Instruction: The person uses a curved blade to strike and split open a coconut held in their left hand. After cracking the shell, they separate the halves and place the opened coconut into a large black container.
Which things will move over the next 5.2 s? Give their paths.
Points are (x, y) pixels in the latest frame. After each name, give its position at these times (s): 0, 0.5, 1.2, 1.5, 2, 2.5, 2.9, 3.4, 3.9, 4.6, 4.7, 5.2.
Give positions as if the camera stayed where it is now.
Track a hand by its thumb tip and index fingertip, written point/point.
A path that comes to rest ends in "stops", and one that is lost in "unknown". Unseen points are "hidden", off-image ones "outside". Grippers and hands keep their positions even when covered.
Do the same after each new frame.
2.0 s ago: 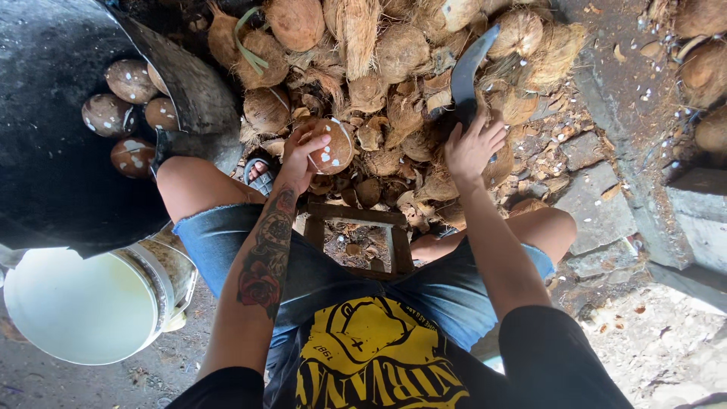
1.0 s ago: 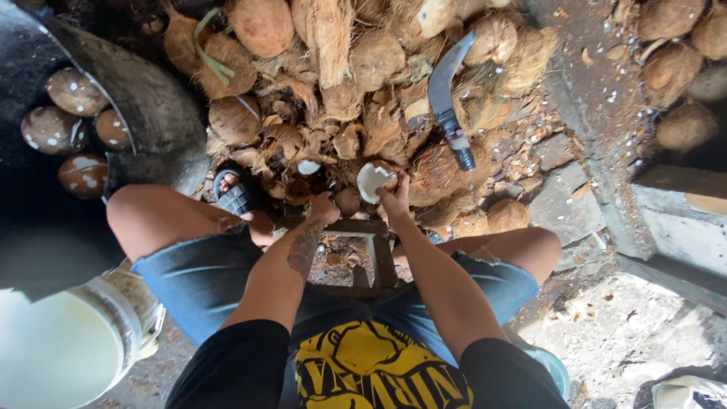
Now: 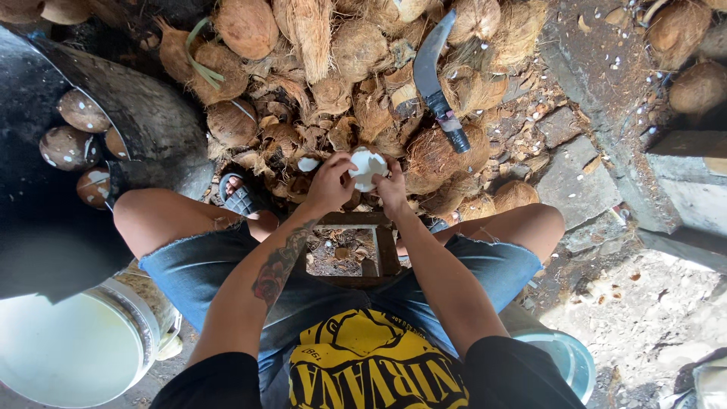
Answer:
curved blade with black handle: (431, 86) (431, 86) (431, 86) (431, 86) (431, 86) (428, 71) (438, 57) (483, 118) (404, 236) (353, 219) (344, 222) (331, 211)
peeled coconut with white flesh: (368, 169) (378, 157) (370, 166) (379, 177) (373, 189) stops
small broken coconut piece: (308, 164) (308, 164) (301, 158) (298, 155) (275, 133) (275, 159) (269, 163) (273, 156) (287, 156) (330, 177) (329, 180) (319, 183)
left hand: (355, 178)/(358, 176) (312, 167)/(309, 156) (306, 156)/(302, 149) (292, 144)/(298, 150) (258, 115)/(284, 125) (259, 133)/(286, 150) (253, 138)/(280, 154) (255, 133)/(282, 146) (267, 133)/(295, 143) (330, 151)/(344, 173) (330, 154)/(341, 176) (312, 156)/(329, 176)
right hand: (372, 180)/(382, 158) (388, 180)/(399, 152) (375, 182)/(396, 169) (374, 185)/(398, 183) (410, 147)/(436, 122) (422, 109)/(443, 84) (421, 88)/(455, 61) (477, 150)/(489, 118) (399, 269)/(419, 213) (358, 261)/(365, 243) (351, 265)/(353, 248) (335, 259)/(334, 228)

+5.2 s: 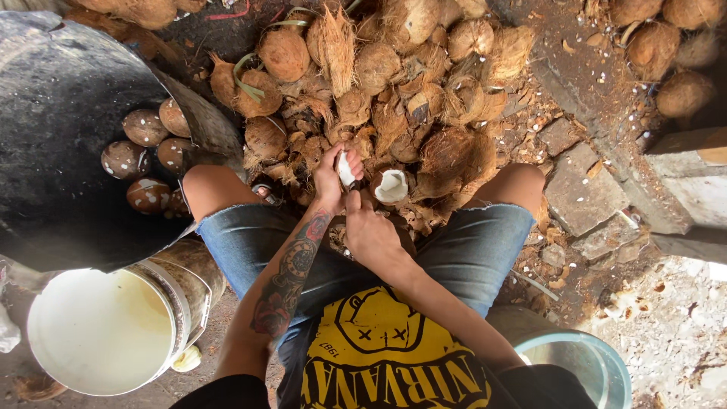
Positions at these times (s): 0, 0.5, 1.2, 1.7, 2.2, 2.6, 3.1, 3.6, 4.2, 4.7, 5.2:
curved blade with black handle: (353, 195) (345, 202) (355, 189) (433, 160) (440, 59) (433, 65) (436, 90) stops
peeled coconut with white flesh: (390, 185) (390, 185) (390, 185) (390, 185) (390, 185) (390, 185) (390, 185) (388, 191) (378, 175) (184, 99) (109, 166)
small broken coconut piece: (344, 168) (339, 177) (322, 176) (317, 153) (307, 157) (308, 157) (346, 165) (388, 192) (378, 177) (189, 103) hidden
left hand: (338, 146)/(352, 162) (334, 153)/(346, 168) (318, 158)/(333, 164) (311, 135)/(326, 139) (296, 139)/(315, 138) (299, 133)/(317, 130) (353, 142)/(371, 146) (326, 140)/(340, 148) (346, 143)/(343, 151) (179, 113)/(165, 102) (107, 177)/(106, 173)
right hand: (358, 236)/(357, 209) (349, 237)/(350, 207) (359, 226)/(360, 202) (424, 155)/(425, 167) (434, 84)/(440, 76) (415, 90)/(432, 73) (365, 168)/(375, 161) (397, 194)/(401, 180) (382, 180)/(392, 180) (206, 96)/(212, 83) (111, 157)/(102, 137)

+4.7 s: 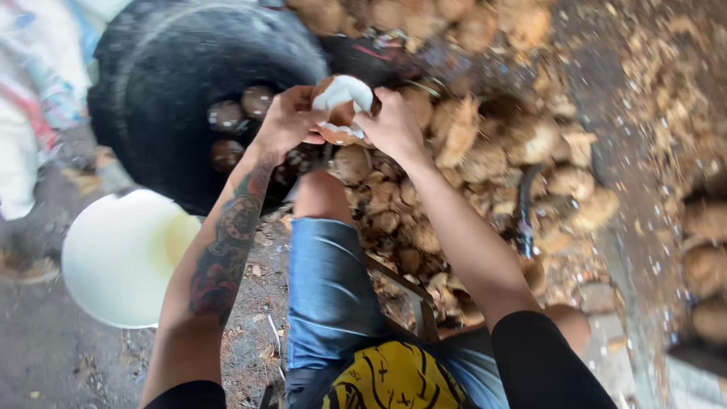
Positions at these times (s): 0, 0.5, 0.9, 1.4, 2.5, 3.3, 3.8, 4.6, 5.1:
peeled coconut with white flesh: (342, 110) (226, 119) (222, 133) (214, 135) (214, 138) (216, 137) (216, 140) (213, 139) (207, 143)
left hand: (330, 118)/(320, 102) (223, 128)/(220, 123) (219, 146)/(222, 155) (214, 138)/(214, 145) (207, 140)/(205, 141) (212, 135)/(203, 141) (211, 137)/(202, 144) (197, 134)/(199, 140) (193, 133)/(193, 138)
right hand: (363, 119)/(369, 109) (239, 115)/(239, 94) (236, 130)/(234, 115) (223, 132)/(222, 119) (222, 132)/(217, 119) (222, 132)/(215, 119) (220, 132)/(211, 118) (219, 129)/(212, 116) (205, 133)/(210, 117)

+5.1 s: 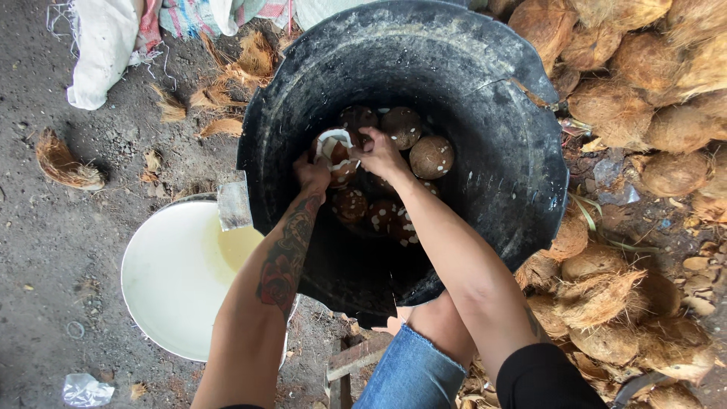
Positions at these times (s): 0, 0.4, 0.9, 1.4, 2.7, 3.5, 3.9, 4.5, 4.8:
curved blade with black handle: (632, 389) (632, 389) (632, 389) (632, 389) (632, 389) (612, 370) (608, 376) outside outside
peeled coconut with white flesh: (335, 156) (335, 152) (333, 156) (331, 145) (328, 129) stops
whole brown fibrous coconut: hidden hidden hidden hidden (510, 295) (463, 236) (462, 233) (462, 247) (540, 307)
left hand: (327, 139)/(321, 138) (316, 139)/(306, 139) (307, 140)/(293, 141) (322, 161)/(316, 158) (555, 255)/(564, 258) (482, 250)/(447, 223) (492, 250)/(456, 221) (481, 267)/(446, 228) (563, 327)/(516, 284)
right hand: (343, 153)/(354, 130) (344, 155)/(357, 135) (355, 166)/(354, 146) (377, 163)/(369, 142) outside (572, 395)/(601, 401) (567, 407)/outside outside outside

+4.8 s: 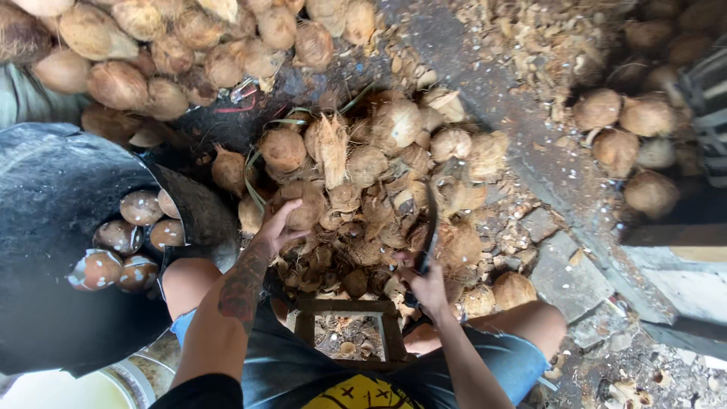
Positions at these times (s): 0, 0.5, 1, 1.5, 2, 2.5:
curved blade with black handle: (429, 236) (431, 252) (426, 256) (437, 265) (386, 284) (398, 294)
whole brown fibrous coconut: (299, 207) (370, 245) (344, 271) (325, 270) (335, 271) (336, 266)
left hand: (307, 203)/(293, 209) (333, 238)/(370, 240) (317, 237)/(339, 240) (297, 242)/(310, 239) (323, 247)/(334, 251) (322, 246)/(334, 245)
right hand: (398, 276)/(399, 268) (382, 283)/(403, 279) (381, 291)/(406, 289) (393, 290)/(398, 308) (380, 316)/(385, 319) (389, 319)/(389, 323)

